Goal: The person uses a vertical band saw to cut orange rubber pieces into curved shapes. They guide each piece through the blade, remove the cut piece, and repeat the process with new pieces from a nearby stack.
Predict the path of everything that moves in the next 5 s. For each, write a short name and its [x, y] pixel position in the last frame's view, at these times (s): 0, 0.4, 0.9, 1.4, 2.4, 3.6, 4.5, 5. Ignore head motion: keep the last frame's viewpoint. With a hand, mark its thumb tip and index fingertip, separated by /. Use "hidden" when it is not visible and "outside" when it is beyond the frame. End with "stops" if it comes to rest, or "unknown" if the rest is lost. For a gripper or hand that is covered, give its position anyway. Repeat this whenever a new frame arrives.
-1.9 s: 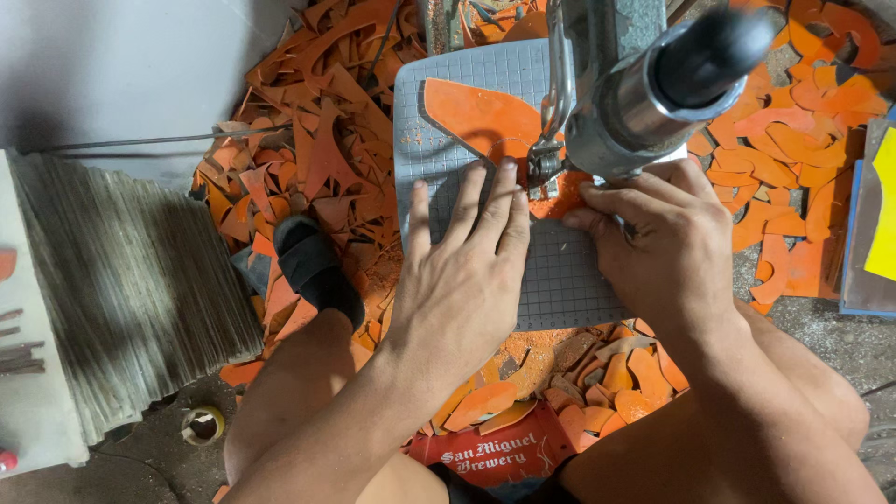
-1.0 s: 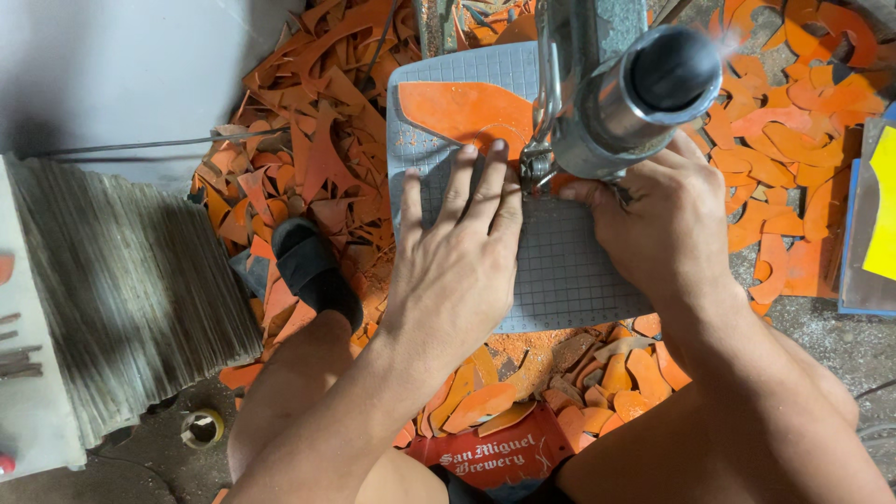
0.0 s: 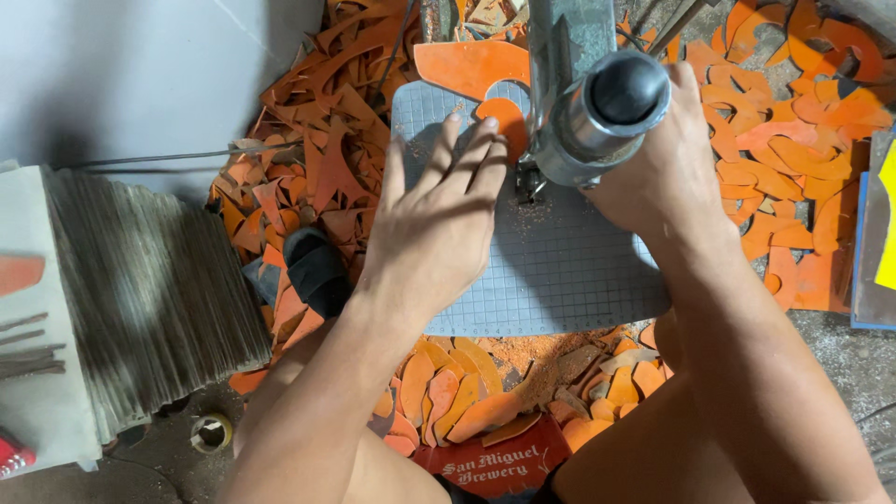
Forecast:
curved orange rubber piece: [497, 63] [497, 50] [609, 45] hidden hidden hidden hidden hidden
small orange rubber offcut: [505, 123] [506, 113] [444, 181] [329, 292] hidden hidden hidden hidden
orange rubber piece with tan back: hidden hidden hidden hidden [670, 393] [553, 262] [583, 258] [546, 264]
left hand: [474, 195]/[489, 146] [441, 185]/[515, 134] [457, 200]/[452, 135] [345, 282]/[315, 283] [320, 220]/[303, 201] [509, 316]/[480, 275] [490, 279]/[479, 259] [482, 321]/[475, 262]
right hand: [573, 153]/[580, 125] [577, 137]/[604, 105] [667, 76]/[656, 84] [629, 329]/[628, 316] [697, 375]/[668, 352] [614, 273]/[606, 205] [529, 355]/[507, 326] [612, 264]/[586, 227]

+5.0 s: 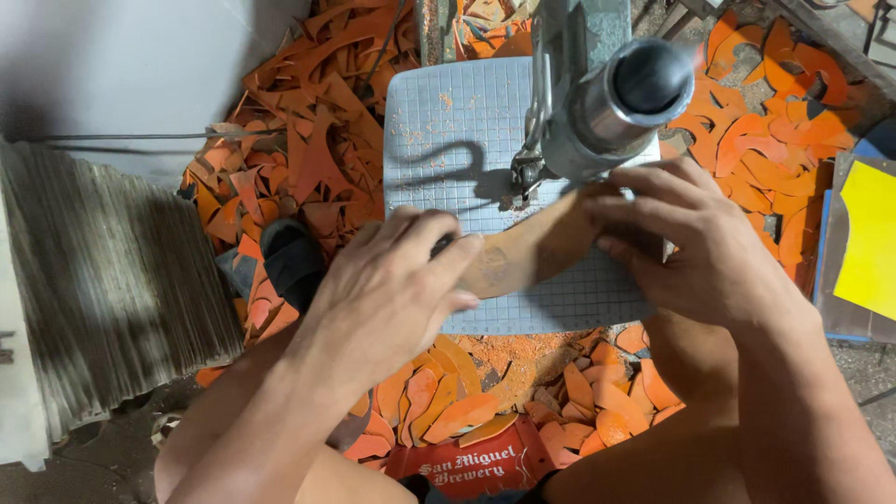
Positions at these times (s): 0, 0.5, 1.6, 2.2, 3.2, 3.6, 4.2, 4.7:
orange rubber piece with tan back: [543, 242] [507, 237] [520, 226] [538, 215] [521, 224] [516, 223] [518, 190] [510, 161]
left hand: [474, 299]/[470, 236] [467, 255]/[452, 211] [476, 248]/[458, 210] [507, 264]/[473, 209] [472, 296]/[466, 255] [486, 289]/[480, 252] [518, 284]/[500, 248] [533, 278]/[516, 250]
right hand: [609, 246]/[585, 206] [574, 277]/[574, 254] [583, 224]/[596, 201] [625, 154]/[631, 151] [549, 262]/[562, 223] [544, 259]/[564, 214] [561, 235]/[571, 192] [573, 269]/[582, 234]

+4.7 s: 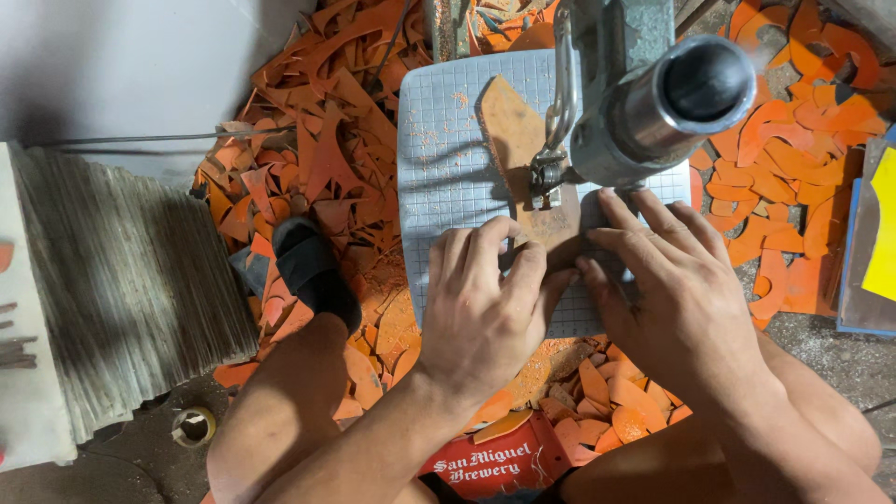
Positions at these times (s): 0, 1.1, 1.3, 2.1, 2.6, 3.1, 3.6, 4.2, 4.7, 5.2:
orange rubber piece with tan back: [524, 161] [511, 152] [508, 149] [502, 142] [499, 133] [492, 127] [485, 76] hidden hidden hidden
small tan rubber offcut: hidden hidden hidden hidden hidden [486, 154] [519, 138] hidden hidden hidden
left hand: [547, 280]/[530, 252] [534, 275]/[509, 199] [534, 274]/[506, 199] [541, 265]/[505, 194] [554, 254]/[500, 182] [552, 244]/[497, 171] [508, 223]/[504, 159] [479, 182]/[513, 154] [517, 171]/[513, 117] [313, 159]/[279, 112]
right hand: [589, 271]/[599, 235] [554, 253]/[577, 238] [554, 246]/[576, 230] [569, 224]/[590, 209] [572, 208]/[591, 192] [569, 198]/[580, 174] [610, 151]/[610, 132] [808, 95]/[834, 87] [752, 308]/[741, 304] [689, 193]/[687, 180]

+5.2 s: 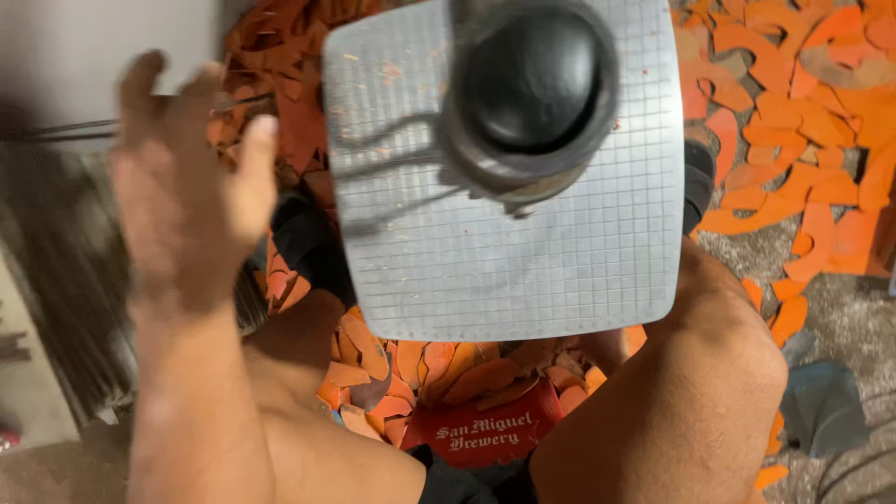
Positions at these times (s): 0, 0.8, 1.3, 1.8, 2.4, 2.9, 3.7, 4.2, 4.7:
curved orange rubber strip: hidden hidden [638, 330] [470, 242] [469, 238] [617, 295] [532, 229] [518, 216] [512, 216]
left hand: [255, 136]/[208, 85] [282, 152]/[259, 131] [415, 296]/[414, 268] [440, 281]/[428, 211] [447, 278]/[423, 182] [449, 286]/[424, 199] [475, 294]/[456, 239] [479, 275]/[450, 208] [470, 263]/[447, 207]
right hand: [698, 145]/[698, 130] [639, 131]/[641, 102] [594, 258]/[591, 221] [560, 297]/[539, 257] [573, 286]/[557, 263] [590, 345]/[605, 304] [613, 254]/[592, 208] [577, 224]/[575, 173] [571, 220]/[570, 171]

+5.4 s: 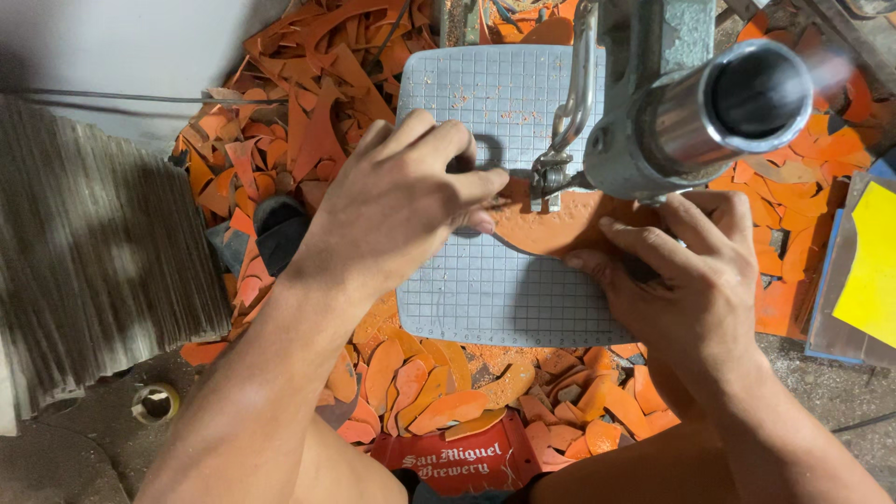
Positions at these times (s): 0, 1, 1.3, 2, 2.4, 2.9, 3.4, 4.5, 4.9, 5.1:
curved orange rubber strip: [553, 225] [553, 217] [555, 218] [547, 216] [551, 209] [548, 186] [541, 170] [549, 159] [547, 145] [551, 137]
left hand: [492, 226]/[501, 180] [489, 229]/[467, 215] [555, 292]/[500, 206] [530, 243]/[493, 162] [514, 211]/[508, 136] [520, 188]/[534, 118] [523, 151]/[515, 86] [536, 237]/[511, 165] [528, 216]/[512, 163] [527, 217]/[514, 168]
right hand: [582, 263]/[608, 225] [613, 288]/[611, 235] [623, 281]/[621, 245] [564, 305]/[581, 259] [536, 292]/[563, 248] [516, 278]/[545, 243] [516, 286]/[546, 232] [576, 244]/[578, 190] [575, 232]/[577, 183] [572, 230]/[576, 186]

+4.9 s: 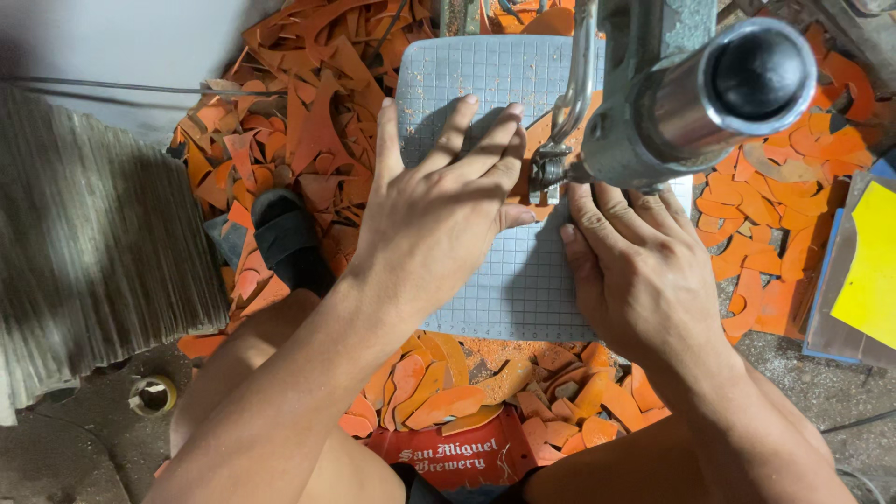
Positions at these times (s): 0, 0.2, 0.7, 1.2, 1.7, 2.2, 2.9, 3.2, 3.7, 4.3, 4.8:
curved orange rubber strip: [546, 140] [550, 132] [553, 129] [544, 88] hidden hidden hidden hidden hidden hidden hidden
left hand: [525, 212]/[511, 158] [525, 213]/[512, 163] [521, 186]/[525, 129] [508, 126]/[536, 83] [484, 100]/[473, 40] [451, 112]/[441, 72] [463, 114]/[456, 63] [460, 115]/[460, 71] [447, 120]/[442, 62] [455, 126]/[448, 69] [454, 115]/[450, 60]
right hand: [573, 228]/[575, 179] [569, 225]/[575, 181] [566, 212]/[575, 182] [565, 215]/[575, 176] [737, 159]/[748, 134] [683, 237]/[691, 220] [634, 259]/[639, 243] [617, 273]/[623, 256] [606, 277]/[613, 261] [568, 296]/[572, 277] [545, 385]/[527, 350]

